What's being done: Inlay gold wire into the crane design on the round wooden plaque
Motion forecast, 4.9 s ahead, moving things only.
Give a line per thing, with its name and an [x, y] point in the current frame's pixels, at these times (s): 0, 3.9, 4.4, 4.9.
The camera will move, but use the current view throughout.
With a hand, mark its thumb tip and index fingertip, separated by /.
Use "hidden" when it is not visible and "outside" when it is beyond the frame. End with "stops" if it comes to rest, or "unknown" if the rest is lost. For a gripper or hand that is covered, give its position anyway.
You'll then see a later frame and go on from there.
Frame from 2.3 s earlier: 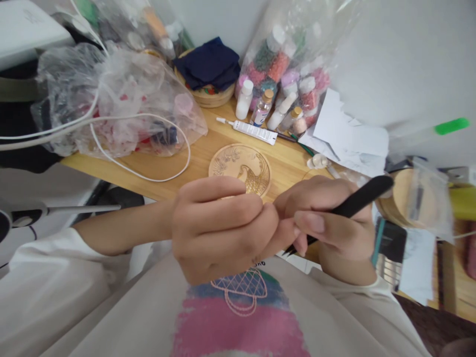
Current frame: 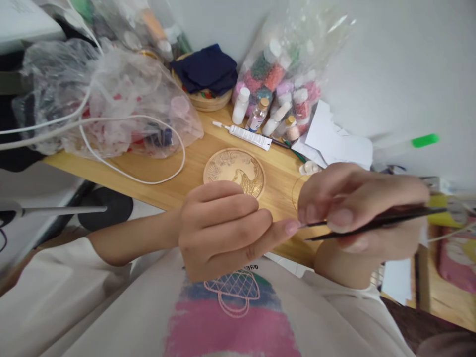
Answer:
black tweezers: [376, 221] [369, 232] hidden hidden

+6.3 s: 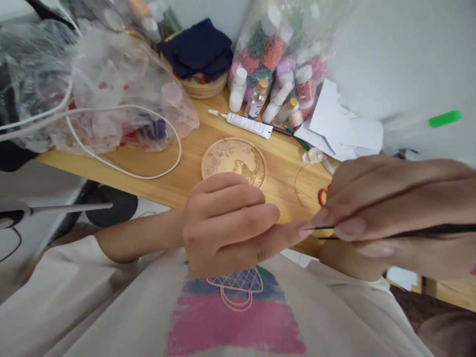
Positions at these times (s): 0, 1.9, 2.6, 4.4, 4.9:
black tweezers: hidden [414, 224] hidden [300, 196] [295, 195]
left hand: [277, 218]/[274, 239] [270, 221]/[287, 245] [289, 207]/[309, 201] unknown

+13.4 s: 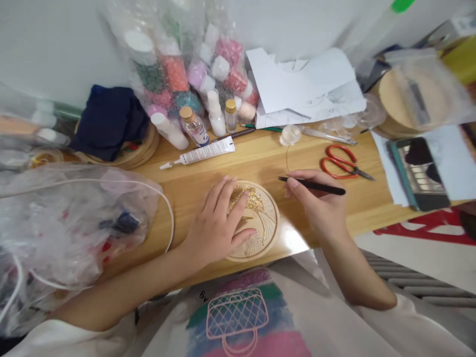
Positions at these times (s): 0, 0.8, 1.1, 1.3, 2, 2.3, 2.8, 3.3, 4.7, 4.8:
black tweezers: [312, 185] [276, 190] [274, 191] [274, 192] [274, 191] [275, 190] [275, 190] [276, 189] [283, 177] [282, 177]
left hand: [251, 226]/[246, 196] [252, 223]/[247, 193] [252, 222]/[247, 193] [253, 221]/[247, 193] [251, 219]/[247, 193] [250, 219]/[247, 194] [249, 218]/[247, 193] stops
right hand: [285, 180]/[287, 177] [256, 194]/[255, 190] [256, 194]/[255, 191] [256, 194]/[254, 192] [256, 194]/[252, 192] [255, 193]/[253, 191] [254, 192]/[253, 191] [254, 190]/[253, 190] [260, 178]/[263, 177] [259, 178]/[261, 178]

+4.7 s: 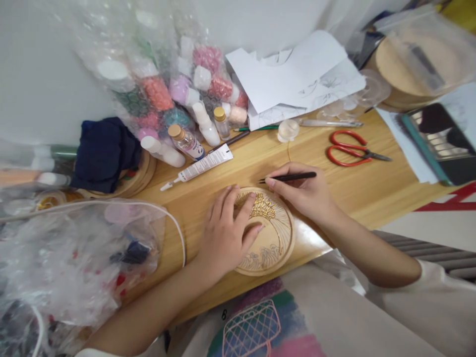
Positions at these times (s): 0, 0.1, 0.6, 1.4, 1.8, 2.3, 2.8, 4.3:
black tweezers: [289, 178] [288, 178] [287, 179] [283, 185] [281, 189] [281, 190] [281, 191] [327, 187]
round wooden plaque with crane design: [256, 231] [255, 231] [256, 231] [256, 231] [256, 231] [257, 231] [257, 230] [240, 228]
left hand: [258, 223]/[254, 197] [258, 223]/[253, 196] [259, 223]/[253, 196] [257, 223]/[250, 197] [256, 224]/[254, 201] [257, 223]/[254, 201] [257, 223]/[254, 201] [238, 266]/[247, 228]
right hand: [264, 183]/[267, 181] [264, 182]/[266, 182] [262, 183]/[265, 182] [260, 191]/[263, 191] [260, 196]/[261, 195] [258, 197]/[259, 196] [260, 197]/[259, 197] [296, 193]/[295, 184]

